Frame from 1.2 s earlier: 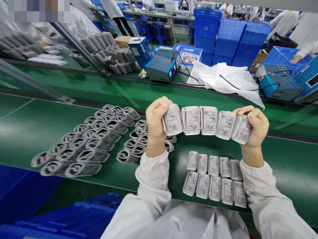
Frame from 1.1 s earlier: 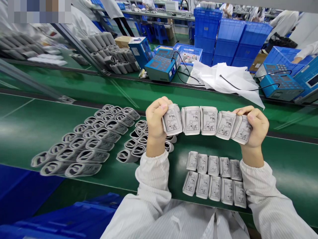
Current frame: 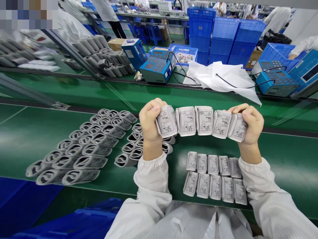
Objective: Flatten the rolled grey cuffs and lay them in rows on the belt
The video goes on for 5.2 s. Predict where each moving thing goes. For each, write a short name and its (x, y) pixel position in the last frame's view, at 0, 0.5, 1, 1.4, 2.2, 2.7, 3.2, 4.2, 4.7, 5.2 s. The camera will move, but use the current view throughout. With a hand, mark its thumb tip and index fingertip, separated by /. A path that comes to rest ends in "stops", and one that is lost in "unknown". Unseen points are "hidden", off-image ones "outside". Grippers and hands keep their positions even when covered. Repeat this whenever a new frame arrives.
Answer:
row of grey printed cuffs: (204, 121) (203, 122) (201, 122) (201, 122) (201, 122) (199, 120) (200, 119) (197, 118) (196, 118) (210, 135)
left hand: (159, 106)/(157, 119) (154, 106)/(153, 119) (156, 108)/(152, 120) (156, 108)/(153, 120) (162, 107)/(156, 119) (166, 107)/(157, 119) (168, 108)/(159, 118) (162, 105)/(158, 115) (161, 106)/(154, 118) (191, 136)/(183, 134)
right hand: (242, 110)/(242, 121) (245, 110)/(243, 121) (245, 110)/(243, 122) (246, 110)/(243, 122) (247, 112)/(244, 122) (265, 110)/(247, 124) (262, 109)/(247, 124) (233, 125)/(235, 118) (257, 113)/(240, 117) (232, 140)/(242, 140)

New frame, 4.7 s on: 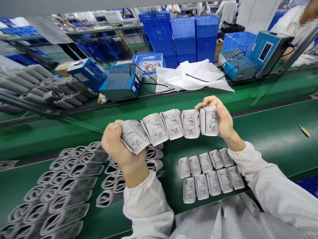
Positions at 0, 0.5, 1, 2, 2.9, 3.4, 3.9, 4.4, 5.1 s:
row of grey printed cuffs: (172, 124) (193, 135) (208, 137) (194, 139) stops
rolled grey cuff: hidden hidden hidden (43, 231) (104, 146) (82, 158) stops
left hand: (121, 126)/(120, 141) (170, 144)/(162, 145) (210, 153)/(215, 140) (72, 211)/(43, 219) (116, 144)/(111, 139) (94, 156)/(78, 147) (68, 209)/(34, 212) (50, 206)/(14, 215) (152, 183)/(152, 179)
right hand: (218, 103)/(209, 110) (212, 133)/(221, 129) (220, 138)/(225, 138) (204, 138)/(202, 128) (206, 131)/(204, 124) (206, 130)/(204, 123) (208, 127)/(206, 119) (209, 128)/(207, 119) (219, 130)/(219, 127)

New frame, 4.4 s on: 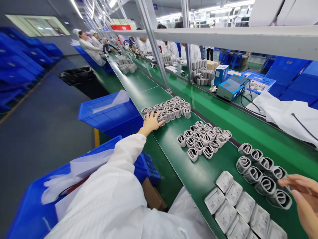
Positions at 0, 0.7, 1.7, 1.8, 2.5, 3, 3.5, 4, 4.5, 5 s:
row of grey printed cuffs: (245, 206) (245, 206) (247, 207) (255, 203) (312, 192) (308, 191) (309, 190) (310, 190) (311, 190) (309, 186)
left hand: (164, 120)/(159, 112) (203, 165)/(210, 166) (227, 181)/(223, 179) (233, 176)/(227, 175) (256, 136)/(258, 151) (253, 134)/(254, 148) (255, 134)/(252, 138) (254, 136)/(248, 137) (259, 139)/(248, 138) (262, 141)/(259, 137)
right hand: (290, 194)/(297, 184) (297, 211)/(298, 207) (278, 229)/(276, 235) (292, 227)/(287, 235) outside outside outside outside outside outside

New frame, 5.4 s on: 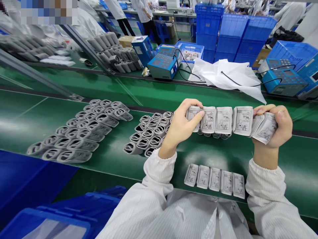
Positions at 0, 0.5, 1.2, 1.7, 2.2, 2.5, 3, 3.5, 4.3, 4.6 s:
left hand: (204, 113)/(202, 108) (202, 111)/(199, 107) (202, 112)/(197, 105) stops

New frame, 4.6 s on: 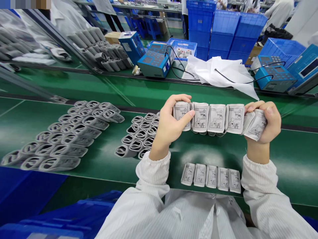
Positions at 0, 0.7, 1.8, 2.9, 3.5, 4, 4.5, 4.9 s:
left hand: (194, 111)/(188, 104) (194, 111)/(188, 103) (194, 111)/(187, 103) (192, 111)/(186, 103) (190, 110)/(183, 102) stops
right hand: (269, 107)/(260, 118) (269, 106)/(260, 117) (266, 107)/(258, 118) (266, 107)/(259, 118) (254, 109)/(251, 119) (257, 111)/(251, 120) (259, 109)/(250, 120) (282, 106)/(251, 120)

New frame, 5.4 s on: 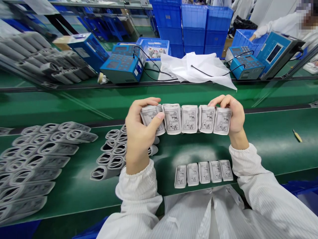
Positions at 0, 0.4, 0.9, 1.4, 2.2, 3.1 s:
row of grey printed cuffs: (189, 119) (195, 138) stops
row of grey printed cuffs: (204, 173) (204, 173) (205, 166) (195, 107) (190, 110) (212, 158)
left hand: (163, 114)/(156, 106) (178, 148)/(184, 143) (187, 178)/(183, 160) (179, 132)/(149, 89) (177, 138)/(161, 103) (151, 172)/(143, 175)
right hand: (233, 100)/(223, 112) (209, 143)/(211, 144) (223, 169)/(219, 156) (219, 126)/(253, 74) (216, 128)/(238, 90) (198, 160)/(197, 155)

